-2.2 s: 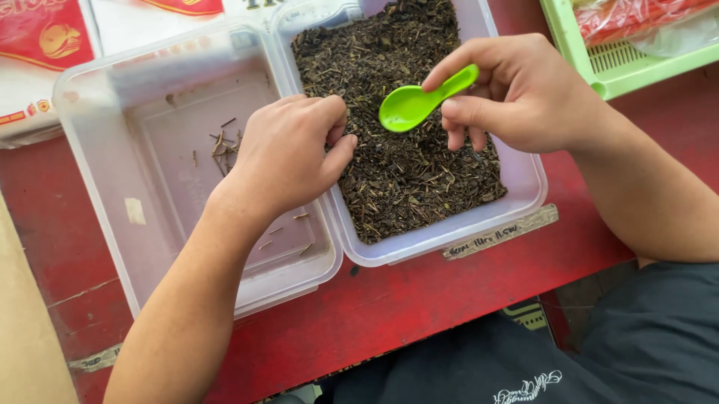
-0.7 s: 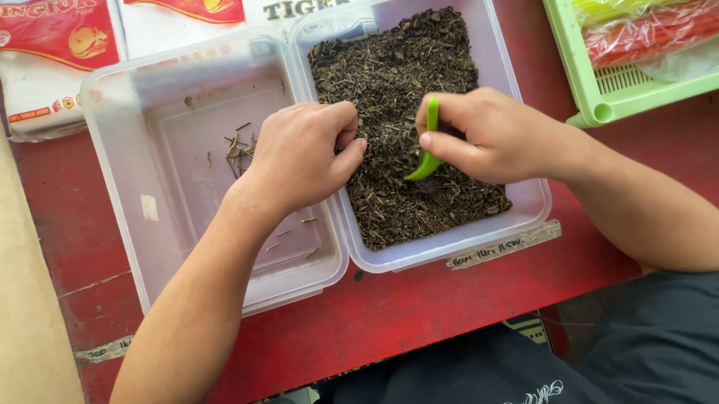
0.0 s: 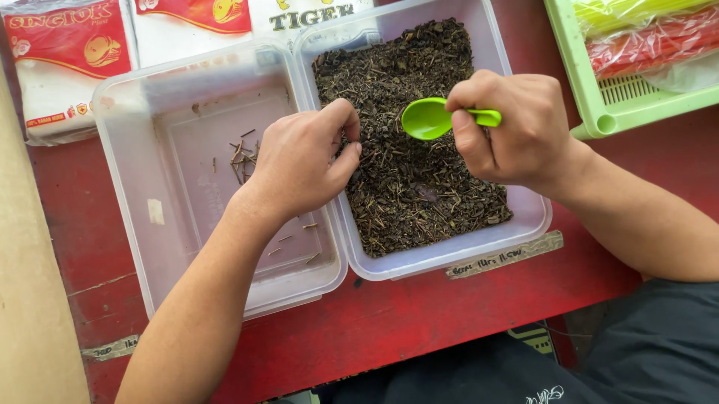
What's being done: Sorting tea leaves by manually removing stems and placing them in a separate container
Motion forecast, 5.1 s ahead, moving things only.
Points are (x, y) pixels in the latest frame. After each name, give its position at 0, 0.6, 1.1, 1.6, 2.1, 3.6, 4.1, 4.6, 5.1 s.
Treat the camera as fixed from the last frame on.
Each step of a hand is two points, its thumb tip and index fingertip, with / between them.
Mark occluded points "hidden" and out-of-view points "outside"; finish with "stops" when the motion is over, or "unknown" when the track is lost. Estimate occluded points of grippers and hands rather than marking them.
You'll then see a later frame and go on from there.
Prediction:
green plastic spoon: (439, 117) (424, 136) (426, 138) (419, 144) (415, 144) (409, 143) (422, 146) stops
left hand: (348, 149)/(348, 141) (358, 149)/(348, 144) (364, 156)/(347, 147) (357, 162)/(350, 148) (367, 163)/(349, 149) (333, 158)/(323, 170) (351, 172)/(339, 174) (353, 171)/(343, 173) (379, 161)/(356, 163)
right hand: (456, 111)/(456, 105) (441, 113)/(436, 116) (448, 116)/(444, 120) (432, 122)/(428, 127) (427, 123)/(421, 126) (427, 142)/(420, 134) (433, 131)/(435, 128) (428, 117)/(430, 122) (431, 121)/(430, 125)

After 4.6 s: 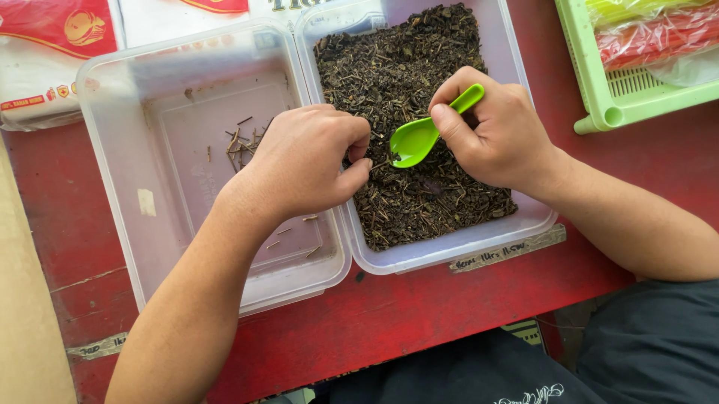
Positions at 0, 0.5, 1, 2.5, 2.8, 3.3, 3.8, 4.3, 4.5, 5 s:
green plastic spoon: (428, 131) (431, 133) (420, 128) (419, 127) (430, 101) (437, 78) (434, 94) (444, 85) (430, 113) (417, 119)
left hand: (358, 162)/(347, 164) (385, 152)/(360, 154) (368, 138)/(370, 141) (332, 128)/(320, 144) (335, 129)/(323, 141) (347, 129)/(327, 140) (346, 128)/(327, 141) (350, 130)/(330, 139) stops
right hand: (438, 107)/(439, 112) (443, 111)/(441, 115) (436, 132)/(435, 122) (440, 135)/(426, 128) (456, 108)/(444, 98) (462, 87)/(450, 71) (457, 85)/(443, 81) (471, 64)/(455, 71) (455, 103)/(443, 100) (439, 109)/(424, 113)

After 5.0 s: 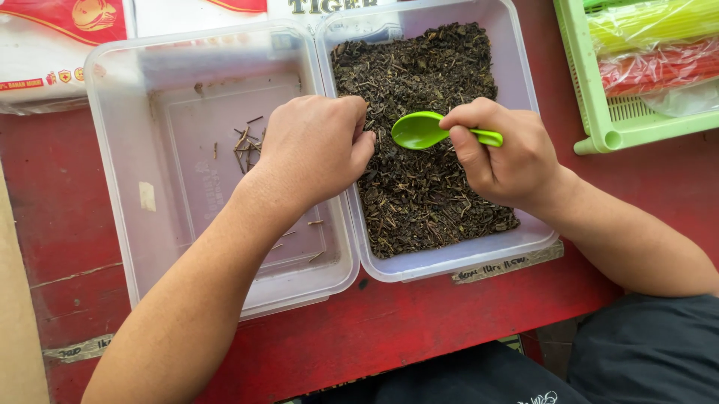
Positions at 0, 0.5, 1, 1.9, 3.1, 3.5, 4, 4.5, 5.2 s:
green plastic spoon: (434, 128) (440, 130) (439, 122) (433, 129) (444, 117) (448, 114) (444, 110) (446, 116) (460, 111)
left hand: (365, 135)/(345, 142) (365, 135)/(346, 142) (363, 132)/(343, 141) (371, 135)/(349, 146) (410, 140)/(372, 152) (402, 146)/(374, 156) (346, 124)/(352, 125) (302, 153)/(290, 165) (381, 121)/(360, 137)
right hand: (456, 119)/(441, 123) (461, 120)/(449, 124) (458, 98)/(449, 111) (454, 122)/(445, 118) (462, 90)/(455, 102) (470, 86)/(460, 98) (462, 135)/(452, 123) (466, 137)/(448, 121) (479, 109)/(466, 103)

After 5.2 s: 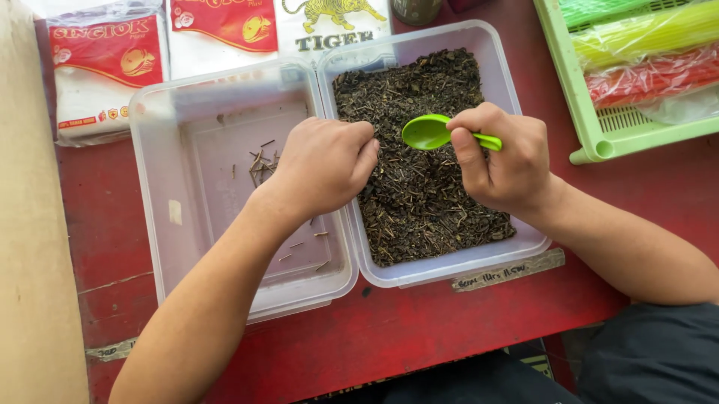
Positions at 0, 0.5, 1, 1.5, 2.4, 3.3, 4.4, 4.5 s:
green plastic spoon: (440, 131) (441, 115) (435, 131) (443, 111) (465, 116) (412, 152) (437, 174) (435, 170)
right hand: (457, 129)/(446, 124) (460, 126)/(455, 119) (449, 131)/(440, 128) (456, 111)/(447, 108) (475, 102)/(469, 107) (421, 164)/(413, 155) (429, 156)/(441, 156) (429, 153)/(440, 151)

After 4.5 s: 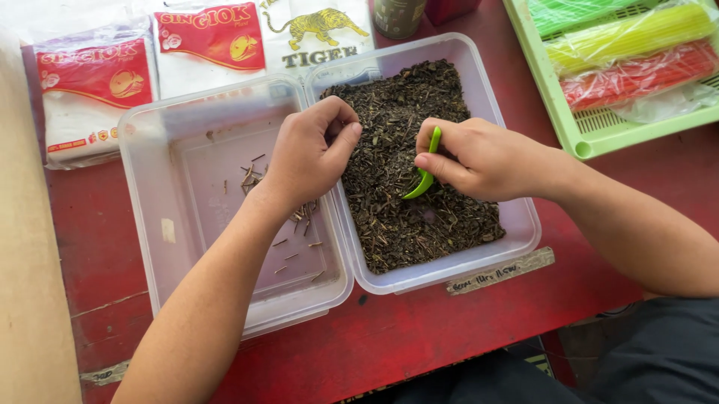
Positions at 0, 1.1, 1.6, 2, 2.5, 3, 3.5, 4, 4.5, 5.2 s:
green plastic spoon: (426, 178) (435, 169) (449, 126) (429, 122) (438, 116) (441, 180) (420, 192) (428, 184) (418, 200) (422, 194)
left hand: (356, 127)/(353, 135) (360, 130)/(355, 137) (357, 130)/(353, 138) (353, 119)/(354, 106) (359, 132)/(359, 137) (360, 133)/(360, 138) (363, 133)/(364, 132) (364, 140)/(364, 133) stops
right hand: (418, 162)/(429, 160) (425, 147)/(437, 140) (447, 137)/(465, 133) (414, 127)/(420, 123) (445, 127)/(451, 124) (446, 167)/(448, 165) (425, 185)/(430, 189) (431, 152)/(430, 163) (431, 197)/(425, 203) (425, 165)/(422, 175)

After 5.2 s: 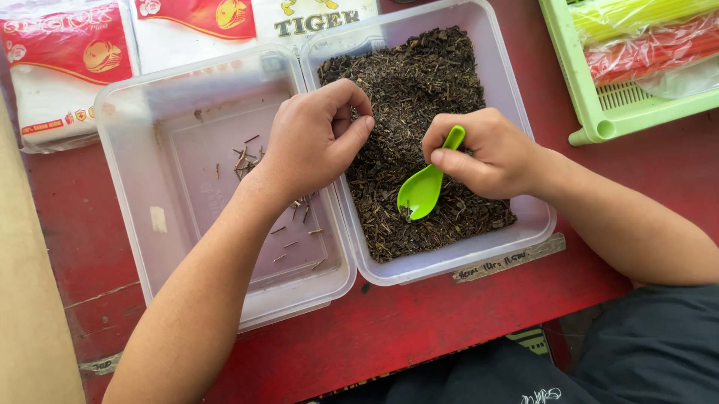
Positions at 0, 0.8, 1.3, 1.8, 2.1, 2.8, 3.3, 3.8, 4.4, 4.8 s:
green plastic spoon: (428, 181) (441, 119) (440, 115) (440, 115) (438, 103) (429, 108) stops
small brown tea stem: (406, 209) (392, 141) (383, 137) (379, 132) (378, 130) (378, 134) (376, 124) (373, 120) hidden hidden
left hand: (368, 124)/(367, 118) (376, 128)/(368, 139) (380, 137)/(370, 146) (366, 140)/(372, 144) (368, 132)/(380, 134) (372, 138)/(381, 133) (369, 129)/(381, 126) (372, 120)/(382, 117) (354, 114)/(355, 117) (273, 168)/(256, 189)
right hand: (433, 150)/(428, 160) (464, 98)/(457, 102) (464, 101)/(457, 101) (468, 106)/(461, 102) (465, 107)/(455, 102) (451, 127)/(443, 122) (449, 123)/(443, 121) (453, 120)/(446, 118) (455, 129)/(443, 120) (456, 124)/(446, 111)

